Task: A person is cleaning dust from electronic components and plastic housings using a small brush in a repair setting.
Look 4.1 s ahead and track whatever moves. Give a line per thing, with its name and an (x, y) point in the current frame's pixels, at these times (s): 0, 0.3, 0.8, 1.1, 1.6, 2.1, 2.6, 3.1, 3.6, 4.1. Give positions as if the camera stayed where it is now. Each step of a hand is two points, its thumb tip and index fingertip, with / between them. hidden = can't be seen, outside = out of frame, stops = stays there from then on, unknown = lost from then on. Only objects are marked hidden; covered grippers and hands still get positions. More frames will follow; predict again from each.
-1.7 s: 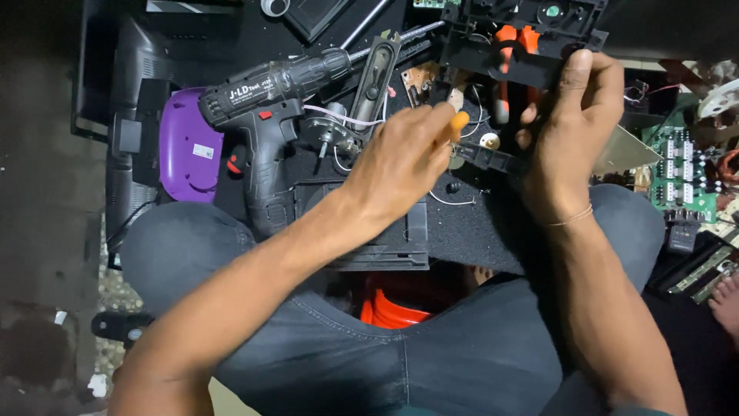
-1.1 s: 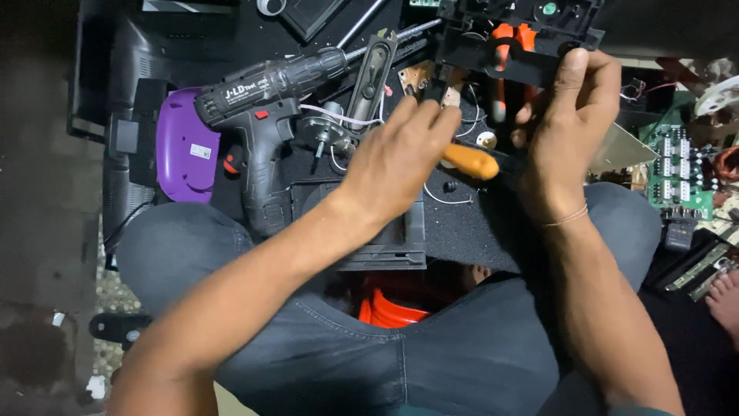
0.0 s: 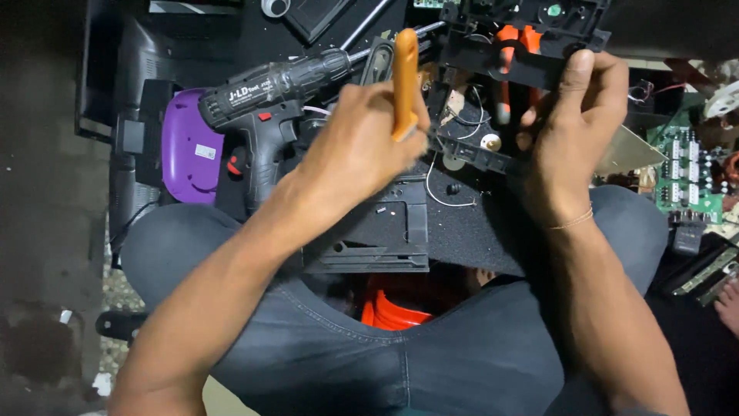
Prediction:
orange-handled brush: (405, 110) (440, 140) (459, 157) (471, 166) (481, 195) (404, 93) (450, 140) (450, 95) (417, 104) (445, 107)
left hand: (425, 136)/(425, 136) (444, 148)/(439, 148) (458, 169)/(457, 157) (475, 169)/(480, 167) (456, 167)/(484, 172) (419, 101)/(421, 103) (435, 135)/(444, 132) (442, 113)/(444, 109) (428, 121)/(426, 110) (434, 119)/(437, 108)

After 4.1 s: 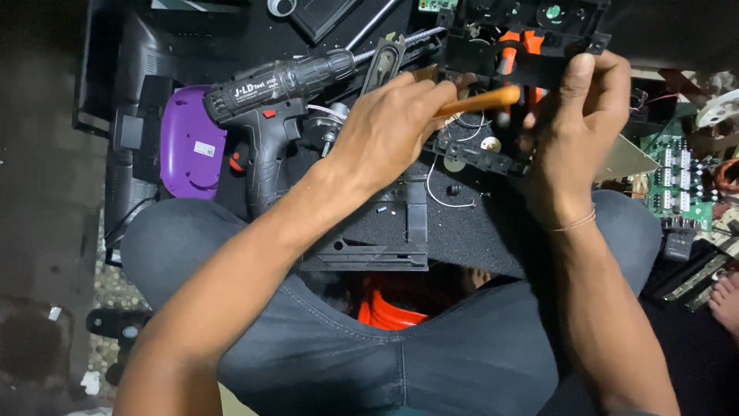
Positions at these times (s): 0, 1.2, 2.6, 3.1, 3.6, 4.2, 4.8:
orange-handled brush: (450, 109) (524, 121) (405, 70) (449, 144) (452, 149) (449, 155) (462, 148)
left hand: (439, 121)/(443, 110) (547, 131)/(555, 116) (435, 76)/(435, 54) (456, 79)/(453, 99) (439, 74)/(450, 92) (432, 96)/(448, 97) (469, 75)/(464, 92)
right hand: (584, 57)/(573, 70) (647, 67)/(570, 60) (555, 78)/(563, 62) (541, 90)/(576, 85) (538, 95)/(574, 90) (545, 88)/(570, 90) (531, 104)/(560, 102)

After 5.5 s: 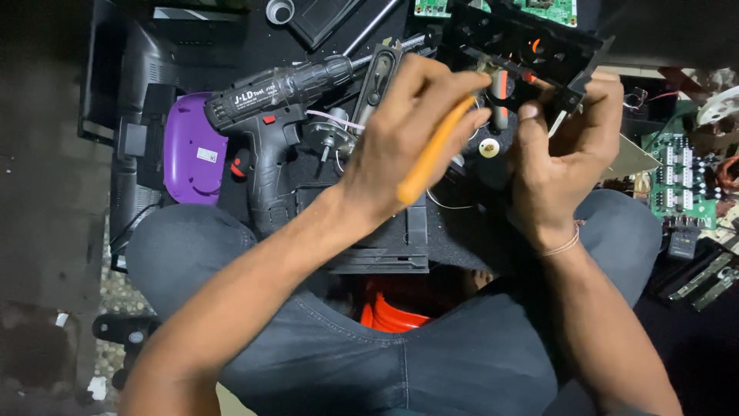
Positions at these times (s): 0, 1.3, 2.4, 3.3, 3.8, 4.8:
orange-handled brush: (450, 125) (479, 155) (467, 126) (397, 89) (397, 98) (514, 138)
black plastic disc drive chassis: (517, 72) (512, 78) (510, 63) (507, 76) (498, 77) (434, 48)
left hand: (483, 118)/(483, 83) (487, 136)/(493, 132) (485, 121)/(491, 101) (428, 73)/(428, 40) (403, 83)/(406, 78) (537, 89)/(571, 82)
right hand: (535, 105)/(555, 98) (537, 108)/(566, 108) (546, 88)/(549, 83) (558, 79)/(554, 71) (535, 84)/(550, 74) (523, 91)/(551, 88)

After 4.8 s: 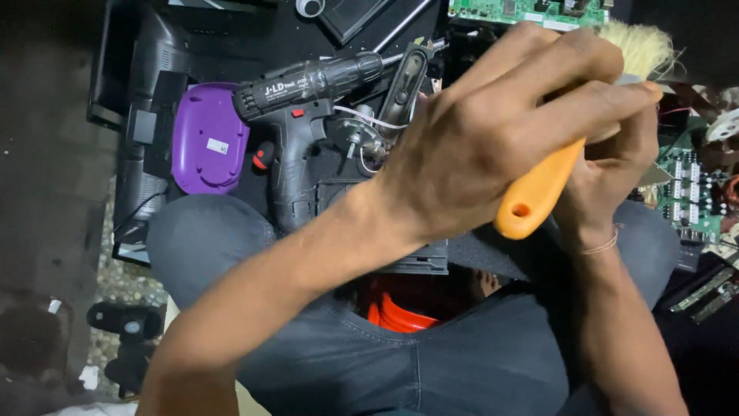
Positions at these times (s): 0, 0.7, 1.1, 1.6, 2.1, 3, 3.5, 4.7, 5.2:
orange-handled brush: (572, 144) (493, 75) (517, 79) (498, 7) (553, 100) (385, 84) (392, 97) (408, 104) (408, 104)
black plastic disc drive chassis: (473, 52) (557, 86) (565, 81) (546, 90) (575, 79) (589, 82) (588, 81) (596, 72) (644, 126)
left hand: (602, 97)/(640, 92) (515, 72)/(539, 51) (515, 69)/(534, 58) (526, 12)/outside (571, 97)/(578, 72) (402, 86)/(376, 79) (403, 101)/(371, 58) (483, 119)/(490, 78) (500, 130)/(510, 137)
right hand: (561, 99)/(591, 99) (568, 110)/(596, 92) (571, 106)/(589, 91) (568, 103)/(587, 96) (576, 105)/(596, 88) (654, 64)/(642, 68) (655, 67)/(651, 81) (688, 127)/(625, 62) outside/(682, 63)

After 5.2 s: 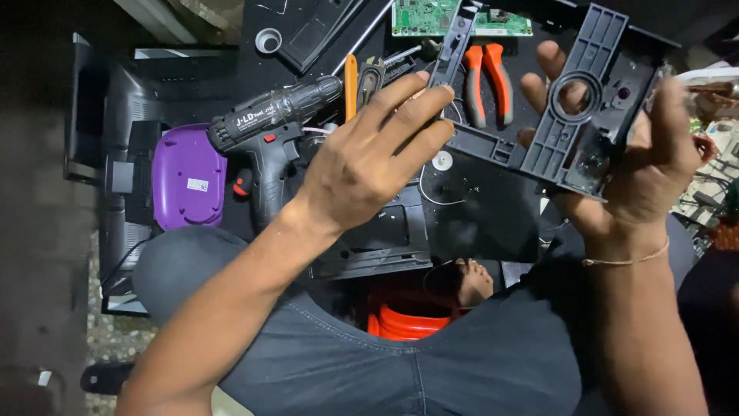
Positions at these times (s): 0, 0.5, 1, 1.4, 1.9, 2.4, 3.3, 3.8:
orange-handled brush: (351, 106) (351, 106) (351, 106) (349, 113) (338, 75) (426, 99) (445, 135) (449, 143)
black plastic disc drive chassis: (545, 98) (543, 100) (503, 71) (536, 48) (511, 56) (462, 90) (451, 87) (458, 88)
left hand: (431, 121)/(442, 125) (413, 147)/(445, 126) (425, 132)/(420, 82) (355, 102)/(340, 86) (346, 78)/(327, 91) (445, 92)/(424, 105) (453, 130)/(434, 142) (450, 146)/(432, 149)
right hand: (675, 85)/(569, 44) (584, 109)/(555, 81) (536, 88)/(521, 65) (572, 63)/(579, 53) (547, 71)/(544, 62) (475, 104)/(472, 79) (482, 103)/(476, 83) (518, 79)/(485, 59)

